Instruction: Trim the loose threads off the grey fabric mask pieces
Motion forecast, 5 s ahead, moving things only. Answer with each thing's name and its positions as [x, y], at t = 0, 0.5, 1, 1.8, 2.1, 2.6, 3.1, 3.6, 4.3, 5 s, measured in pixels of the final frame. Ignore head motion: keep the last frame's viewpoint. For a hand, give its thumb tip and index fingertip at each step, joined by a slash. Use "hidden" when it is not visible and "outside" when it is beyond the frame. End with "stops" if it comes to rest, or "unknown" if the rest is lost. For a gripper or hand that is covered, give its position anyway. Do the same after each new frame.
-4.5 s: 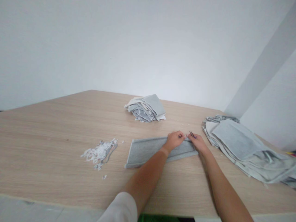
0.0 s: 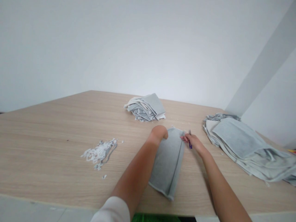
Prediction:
grey fabric mask piece: [168, 162] [182, 169] [186, 171] [183, 159] [183, 161] [183, 161] [182, 158] [180, 159] [184, 155] [184, 156]
purple thread snips: [190, 139] [188, 140] [189, 141] [188, 138] [186, 138] [183, 139] [181, 139] [167, 131] [160, 136] [157, 137]
left hand: [166, 139]/[166, 136] [164, 146]/[162, 146] [159, 150]/[161, 150] [162, 159]/[159, 159] [166, 169]/[163, 174] [156, 140]/[157, 138] [156, 141]/[157, 136] [156, 141]/[155, 141] [153, 135]/[154, 135] [151, 137]/[153, 135]
right hand: [184, 133]/[187, 141] [183, 133]/[184, 141] [182, 135]/[184, 143] [183, 138]/[182, 144] [180, 137]/[179, 143] [178, 138]/[177, 144] [176, 137]/[176, 142] [165, 132]/[164, 133] [161, 138]/[160, 135] [160, 138]/[159, 136]

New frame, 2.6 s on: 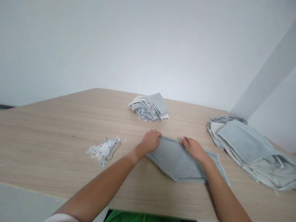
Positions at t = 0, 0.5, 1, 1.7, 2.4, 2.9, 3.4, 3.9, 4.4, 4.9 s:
grey fabric mask piece: [186, 162] [186, 160] [184, 160] [187, 156] stops
purple thread snips: [187, 141] [184, 140] [170, 132] [163, 136] [160, 136] [161, 136] [161, 138] [162, 138] [163, 137] [164, 136]
left hand: [159, 140]/[160, 138] [160, 141]/[161, 135] [160, 140]/[158, 141] [156, 135]/[157, 134] [155, 136]/[156, 135] [156, 135]/[158, 133] [156, 134]/[157, 135] [157, 135]/[158, 134] [158, 134]/[157, 136] [157, 132]/[157, 136]
right hand: [182, 139]/[180, 145] [180, 138]/[180, 143] [168, 133]/[168, 133] [165, 138]/[163, 135] [164, 138]/[162, 136] [162, 136]/[161, 135] [161, 137]/[161, 136] [163, 138]/[161, 137] [162, 136]/[160, 136] [163, 135]/[162, 134]

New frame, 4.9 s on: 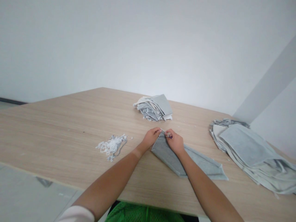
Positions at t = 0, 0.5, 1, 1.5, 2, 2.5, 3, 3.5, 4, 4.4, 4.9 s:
grey fabric mask piece: [191, 157] [179, 159] [173, 154] [172, 154] [171, 155] [153, 143] [153, 142] [151, 145] stops
purple thread snips: [169, 135] [172, 136] [202, 141] [208, 145] [209, 146] stops
left hand: [161, 131]/[161, 135] [157, 130]/[159, 132] [147, 129]/[149, 129] [147, 130]/[149, 129] [159, 132]/[163, 131] [177, 146]/[178, 141] [174, 141]/[173, 143] [173, 138]/[172, 143] [175, 140]/[174, 141] [176, 143]/[176, 143] [174, 139]/[174, 142]
right hand: [167, 135]/[166, 134] [171, 136]/[170, 135] [202, 144]/[201, 142] [206, 147]/[207, 144] [198, 154]/[199, 154] [179, 136]/[176, 137] [180, 140]/[178, 133] [180, 141]/[181, 140] [181, 140]/[179, 141] [178, 142]/[175, 139] [181, 143]/[180, 144]

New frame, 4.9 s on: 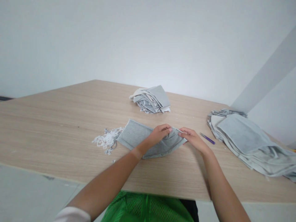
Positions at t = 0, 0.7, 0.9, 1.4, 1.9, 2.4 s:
left hand: [172, 130]/[171, 133] [174, 134]/[174, 134] [174, 137]/[174, 132] [172, 129]/[170, 136] [175, 134]/[175, 131] [172, 129]/[171, 135]
right hand: [179, 135]/[177, 135] [176, 135]/[176, 133] [179, 131]/[180, 134] [177, 134]/[177, 131] [178, 130]/[181, 137] [176, 133]/[175, 126]

